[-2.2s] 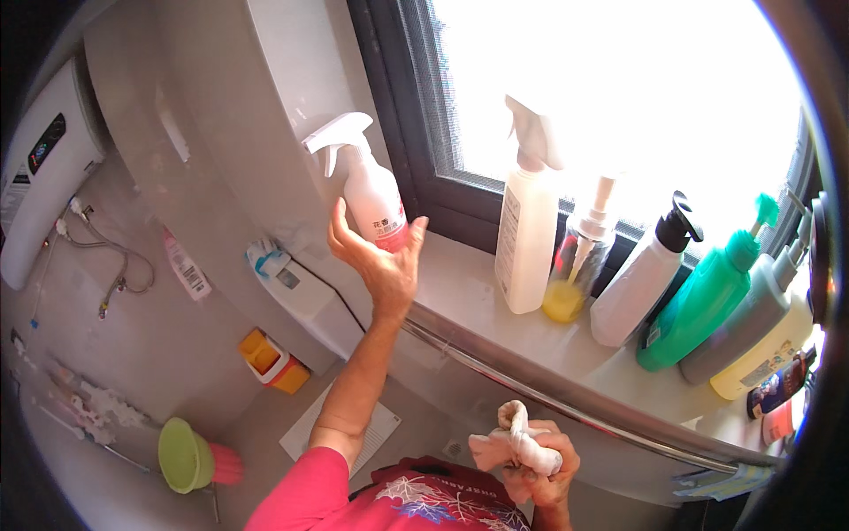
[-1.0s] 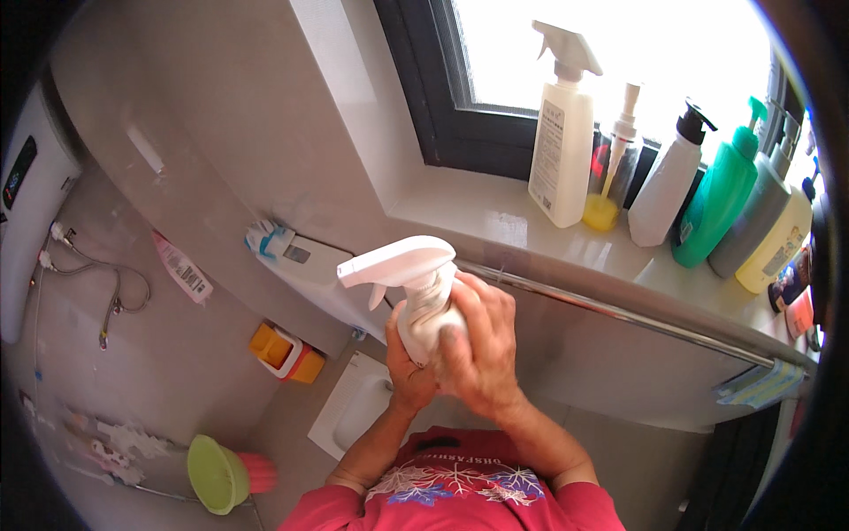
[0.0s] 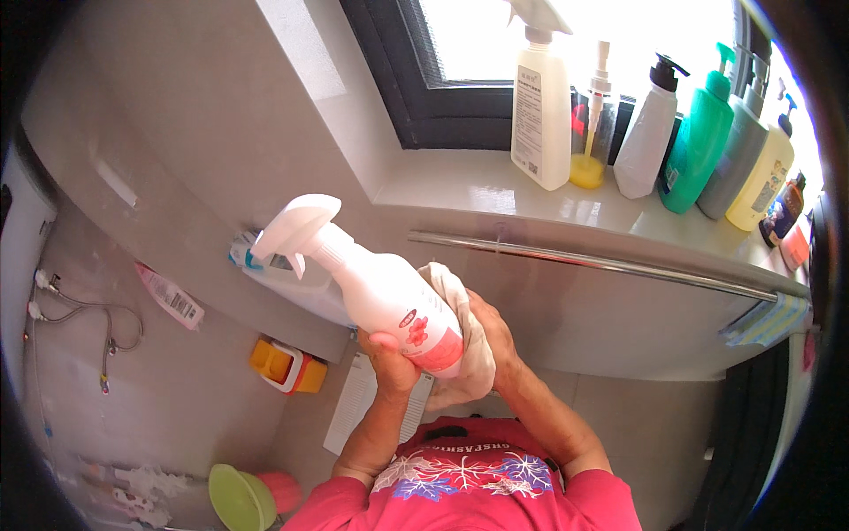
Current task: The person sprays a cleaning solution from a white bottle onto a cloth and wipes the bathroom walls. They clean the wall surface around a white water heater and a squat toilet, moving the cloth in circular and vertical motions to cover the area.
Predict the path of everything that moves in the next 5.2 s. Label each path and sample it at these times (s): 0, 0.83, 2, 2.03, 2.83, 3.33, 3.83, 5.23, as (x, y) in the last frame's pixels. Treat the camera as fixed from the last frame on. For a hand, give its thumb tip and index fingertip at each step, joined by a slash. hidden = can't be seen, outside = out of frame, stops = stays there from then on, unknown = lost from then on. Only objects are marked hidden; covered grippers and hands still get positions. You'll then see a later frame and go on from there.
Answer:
white and pink spray bottle: (385, 295) (444, 341) (443, 362) (441, 360) (389, 310) (394, 315) (404, 316) (454, 367)
beige cleaning cloth: (467, 339) (490, 339) (478, 342) (475, 340) (465, 345) (438, 331) (441, 341) (468, 311)
left hand: (369, 339)/(379, 282) (448, 378)/(438, 312) (465, 410)/(455, 335) (464, 404)/(450, 330) (399, 347)/(403, 292) (416, 364)/(393, 305) (424, 352)/(402, 307) (469, 398)/(441, 340)
right hand: (459, 293)/(437, 283) (464, 352)/(437, 294) (440, 349)/(428, 317) (438, 347)/(430, 309) (472, 329)/(453, 316) (417, 360)/(433, 315) (443, 358)/(448, 319) (487, 340)/(484, 312)

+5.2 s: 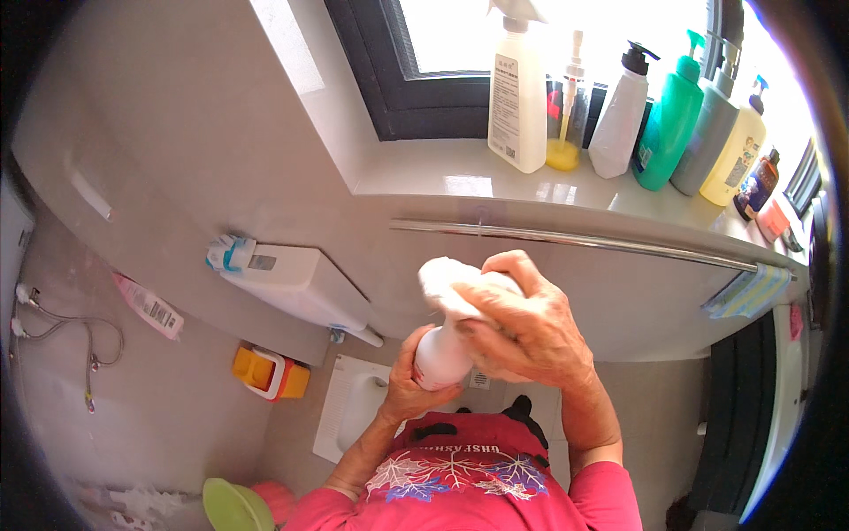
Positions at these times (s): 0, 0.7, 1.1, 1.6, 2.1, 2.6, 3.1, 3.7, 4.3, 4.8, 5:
white and pink spray bottle: (443, 356) (424, 302) (421, 327) (374, 312) (373, 304) (314, 320) (323, 325) (314, 321) (331, 319) (369, 307) (373, 315)
beige cleaning cloth: (458, 292) (433, 333) (455, 337) (428, 349) (438, 367) (429, 126) (416, 161) (404, 184) (550, 199) (391, 258) (391, 279)
left hand: (461, 386)/(428, 329) (450, 354)/(401, 306) (450, 359)/(406, 305) (391, 348)/(370, 297) (397, 343)/(352, 301) (345, 341)/(307, 318) (352, 350)/(316, 319) (338, 347)/(313, 306) (349, 347)/(327, 314) (379, 336)/(363, 297) (378, 345)/(370, 299)
right hand: (479, 320)/(474, 291) (445, 364)/(424, 347) (455, 303)/(447, 290) (428, 361)/(428, 323) (436, 334)/(419, 325) (428, 161)/(436, 136) (377, 192)/(380, 169) (425, 202)/(409, 190) (578, 219)/(561, 198) (413, 278)/(408, 236) (388, 286)/(380, 262)

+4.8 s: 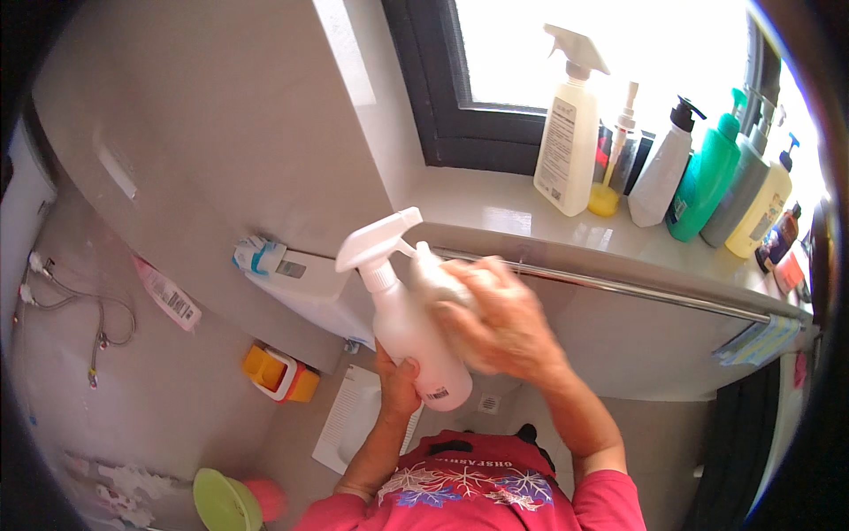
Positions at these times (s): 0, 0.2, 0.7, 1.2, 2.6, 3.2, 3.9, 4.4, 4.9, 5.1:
white and pink spray bottle: (405, 329) (408, 338) (418, 333) (359, 328) (407, 329) (416, 361) (441, 147) (486, 129) (494, 134) (494, 134)
beige cleaning cloth: (439, 288) (436, 309) (462, 383) (459, 365) (463, 364) (461, 376) (495, 415) (530, 397) (517, 389) (523, 345)
left hand: (412, 359)/(398, 318) (412, 368)/(405, 320) (382, 330)/(393, 299) (382, 352)/(365, 300) (444, 350)/(378, 310) (439, 402)/(406, 327) (463, 175)/(403, 127) (513, 148)/(461, 109) (526, 161)/(450, 118) (475, 278)/(443, 248)
right hand: (459, 310)/(458, 268) (433, 316)/(425, 289) (461, 386)/(455, 368) (461, 356)/(451, 336) (462, 378)/(462, 343) (464, 370)/(452, 358) (500, 405)/(484, 397) (537, 392)/(527, 376) (533, 380)/(518, 368) (544, 346)/(525, 328)

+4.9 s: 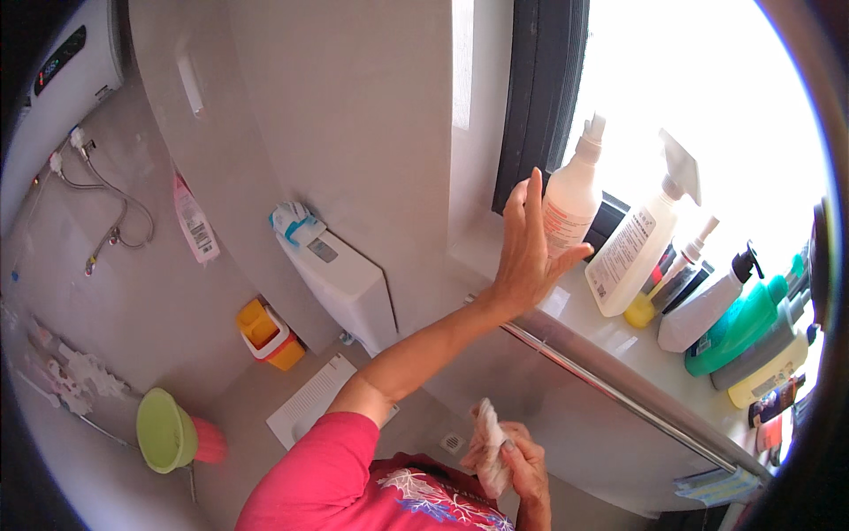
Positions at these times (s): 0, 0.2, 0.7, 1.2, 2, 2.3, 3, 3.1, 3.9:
beige cleaning cloth: (487, 449) (510, 412) (438, 388) (424, 378) (402, 180) (388, 112) (420, 91) (400, 62) (414, 194)
left hand: (584, 249)/(531, 180) (495, 341)/(477, 302) (410, 390)/(411, 395) (406, 388)/(415, 387) (467, 203)/(428, 156) (431, 116)/(406, 78) (465, 127)/(467, 80) (453, 92)/(451, 43) (451, 222)/(447, 187)
right hand: (505, 446)/(496, 430) (529, 421)/(518, 397) (459, 388)/(460, 363) (441, 374)/(453, 342) (467, 394)/(464, 382) (432, 377)/(428, 374) (424, 358)/(419, 352) (419, 355)/(414, 350) (429, 309)/(420, 290)

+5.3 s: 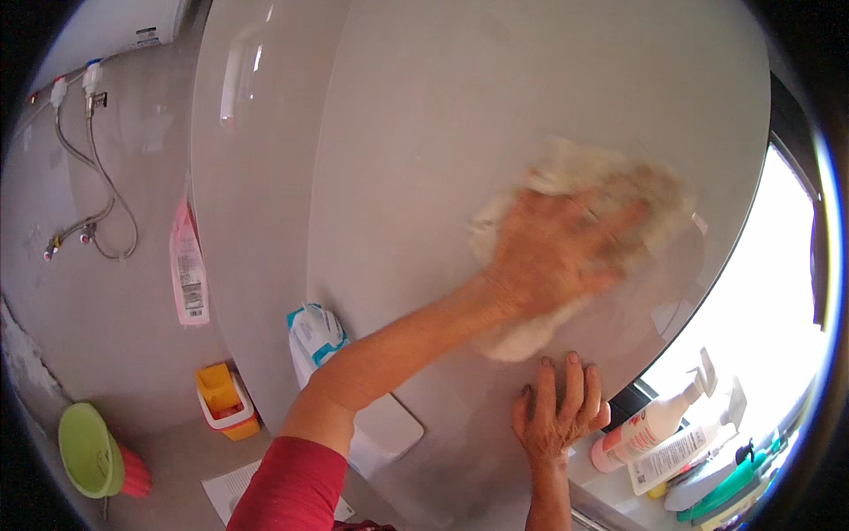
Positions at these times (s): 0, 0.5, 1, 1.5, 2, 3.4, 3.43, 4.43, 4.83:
beige cleaning cloth: (577, 219) (381, 234) (494, 375) (365, 292) (415, 354) (333, 189) (334, 198) (344, 287) (414, 382)
left hand: (612, 281)/(633, 217) (406, 217)/(372, 198) (516, 410)/(531, 378) (400, 286)/(360, 271) (436, 346)/(391, 323) (348, 167)/(322, 166) (355, 175)/(327, 174) (346, 253)/(341, 268) (433, 367)/(401, 365)
right hand: (540, 391)/(545, 372) (533, 400)/(548, 372) (543, 401)/(572, 376) (538, 390)/(562, 365) (535, 399)/(555, 374) (526, 396)/(551, 379) (527, 397)/(552, 380) (540, 411)/(565, 391) (535, 407)/(550, 389)

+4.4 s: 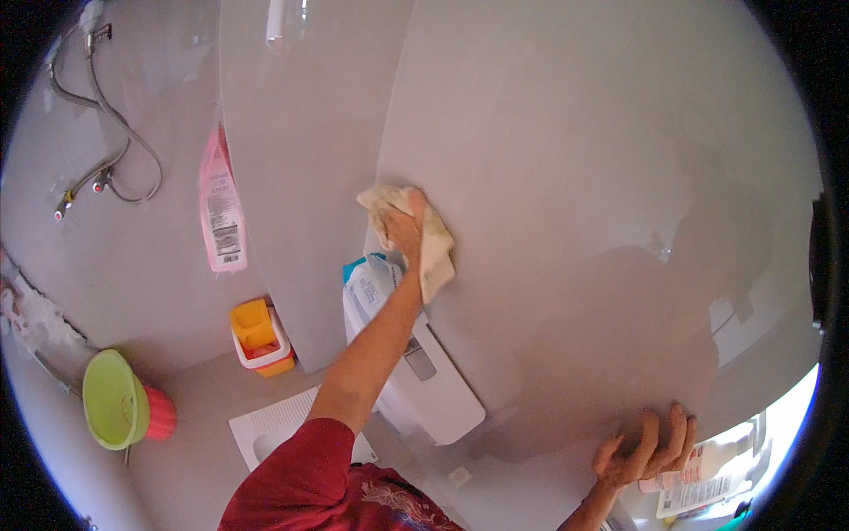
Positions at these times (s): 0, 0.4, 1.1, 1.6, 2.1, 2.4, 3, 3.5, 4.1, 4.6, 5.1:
beige cleaning cloth: (414, 235) (477, 350) (474, 283) (449, 227) (488, 278) (467, 250) (489, 338) (472, 333) (545, 391) (413, 262) (419, 290)
blue and white wipes pack: (370, 280) (370, 280) (370, 280) (370, 280) (374, 311) (431, 410) (667, 442) (658, 456) (645, 466) stops
left hand: (423, 195)/(412, 210) (501, 337)/(465, 328) (514, 285)/(459, 250) (468, 204)/(422, 191) (521, 303)/(475, 254) (493, 259)/(456, 224) (514, 358)/(486, 322) (513, 336)/(470, 308) (568, 419)/(561, 380) (421, 236)/(392, 235) (433, 285)/(415, 268)
right hand: (627, 435)/(653, 415) (622, 428)/(640, 411) (621, 425)/(633, 408) (398, 385)/(412, 350) (397, 352)/(395, 337) (451, 449)/(451, 433) (622, 457)/(644, 439) (647, 449)/(676, 440) (644, 482)/(671, 475) (569, 411)/(585, 394) (557, 408)/(580, 391)

